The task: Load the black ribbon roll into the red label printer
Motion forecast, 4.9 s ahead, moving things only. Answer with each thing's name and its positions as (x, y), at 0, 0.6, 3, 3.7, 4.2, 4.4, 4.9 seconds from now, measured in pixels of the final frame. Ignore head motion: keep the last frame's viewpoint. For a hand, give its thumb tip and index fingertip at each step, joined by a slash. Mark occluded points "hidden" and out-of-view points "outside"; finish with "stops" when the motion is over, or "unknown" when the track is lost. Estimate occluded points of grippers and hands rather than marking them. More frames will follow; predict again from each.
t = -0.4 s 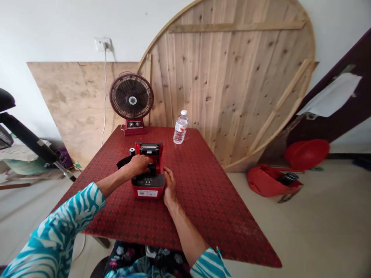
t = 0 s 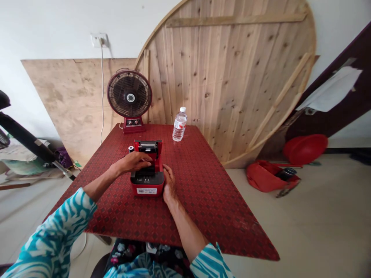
black ribbon roll with white core: (148, 167) (149, 169) hidden (147, 169) (149, 167) (150, 166) (113, 145)
left hand: (150, 164)/(153, 163) (146, 175)/(147, 178) (134, 174)/(137, 164) (139, 167)/(141, 160) (149, 170)/(153, 169) (147, 171)/(155, 166) (115, 145)/(115, 141)

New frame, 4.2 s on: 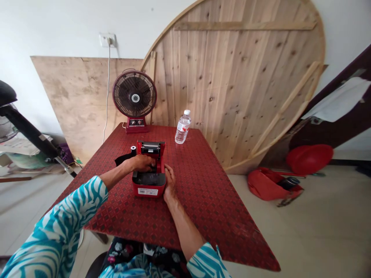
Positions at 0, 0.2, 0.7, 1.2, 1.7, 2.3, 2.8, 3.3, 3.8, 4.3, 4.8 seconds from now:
red label printer with black lid: (150, 175) (150, 174) (151, 175) (151, 175) (151, 175) (151, 174) (151, 174) (151, 167) (150, 173) stops
black ribbon roll with white core: (151, 168) (151, 167) (116, 143) (123, 151) stops
black ribbon roll with white core: (133, 151) (133, 151) (133, 151) (133, 151) (134, 149) (125, 156) (145, 161) (142, 170) (150, 164) (150, 167) (150, 169)
left hand: (150, 171)/(154, 170) (149, 171)/(156, 167) (118, 144)/(118, 139) (126, 147)/(129, 143) (132, 152)/(135, 149) (130, 155)/(139, 154) (143, 166)/(148, 160) (139, 167)/(150, 168) (150, 167)/(155, 161) (151, 167)/(155, 167) (147, 172)/(149, 174)

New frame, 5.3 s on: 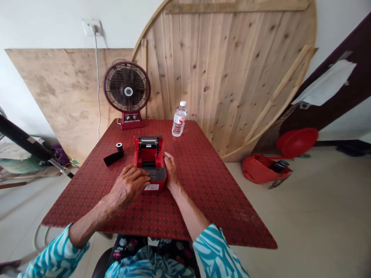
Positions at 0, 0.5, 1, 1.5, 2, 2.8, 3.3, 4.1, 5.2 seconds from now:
black ribbon roll with white core: (119, 148) (119, 148) (119, 148) (119, 148) (119, 148) (119, 148) (119, 148) hidden (147, 160)
black ribbon roll with white core: (149, 164) (149, 164) (149, 164) (149, 164) (149, 164) (149, 162) (148, 160) (132, 147) (132, 147)
left hand: (148, 181)/(150, 181) (145, 187)/(151, 180) (137, 174)/(140, 164) (136, 169)/(137, 157) (136, 170)/(138, 155) (149, 163)/(154, 166) (143, 161)/(150, 152) (127, 144)/(128, 139) (147, 164)/(150, 158)
right hand: (165, 155)/(163, 151) (163, 154)/(161, 154) (162, 158)/(163, 152) (165, 162)/(163, 158) stops

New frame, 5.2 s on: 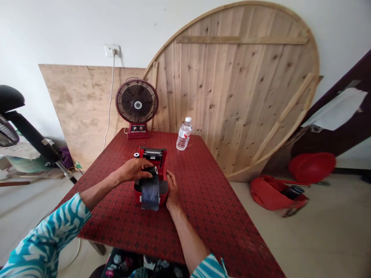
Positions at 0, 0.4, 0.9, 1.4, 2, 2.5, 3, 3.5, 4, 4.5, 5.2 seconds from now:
black ribbon roll with white core: (150, 171) (150, 173) (153, 175) (153, 173) (153, 173) (153, 173) (153, 173) (153, 173) (153, 173) (152, 173) (126, 151)
left hand: (150, 176)/(154, 169) (151, 177)/(155, 175) (149, 186)/(154, 180) (149, 193)/(153, 194) (142, 187)/(147, 181) (136, 180)/(142, 175) (139, 178)/(140, 166) (139, 178)/(141, 166) (141, 174)/(143, 169) (152, 174)/(156, 172) (125, 156)/(126, 150)
right hand: (168, 175)/(165, 171) (168, 175)/(165, 171) (168, 174)/(165, 170) (169, 162)/(168, 159) (166, 170)/(166, 166) (167, 171)/(167, 166) (169, 174)/(166, 170) stops

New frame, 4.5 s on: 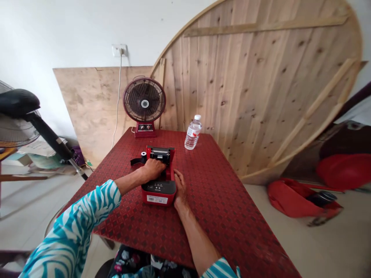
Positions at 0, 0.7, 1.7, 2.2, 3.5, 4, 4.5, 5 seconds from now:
black ribbon roll with white core: (158, 173) (132, 150) hidden hidden (129, 155) stops
black ribbon roll with white core: (143, 156) (143, 156) (143, 156) (134, 150) (158, 176) stops
left hand: (158, 173)/(162, 171) (131, 155)/(132, 149) (139, 157)/(144, 152) (134, 153)/(137, 149) (154, 177)/(156, 180) (158, 191)/(158, 193) (152, 199)/(159, 194) (142, 181)/(147, 175)
right hand: (175, 174)/(172, 170) (174, 174)/(172, 171) (175, 174)/(173, 171) (174, 173)/(172, 171) (174, 173)/(171, 170) (174, 170)/(173, 166) (175, 163)/(171, 164) (173, 173)/(173, 165)

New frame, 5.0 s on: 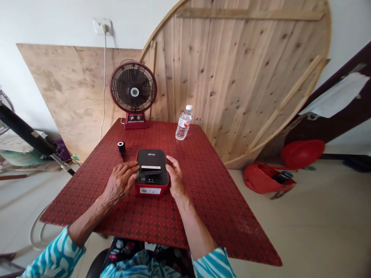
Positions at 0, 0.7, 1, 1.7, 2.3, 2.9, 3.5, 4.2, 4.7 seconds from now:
black ribbon roll with white core: (121, 148) (121, 148) (121, 148) (121, 148) (121, 148) (121, 148) (121, 148) (129, 153) (150, 163)
black ribbon roll with white core: (151, 169) (151, 169) (151, 169) (151, 169) (151, 165) (132, 147) (133, 151) stops
left hand: (135, 174)/(140, 168) (137, 172)/(138, 159) (137, 173)/(140, 159) (141, 165)/(146, 157) (149, 169)/(156, 167) (130, 148)/(132, 143) (119, 146)/(119, 139) (126, 157)/(131, 147) (151, 168)/(156, 164)

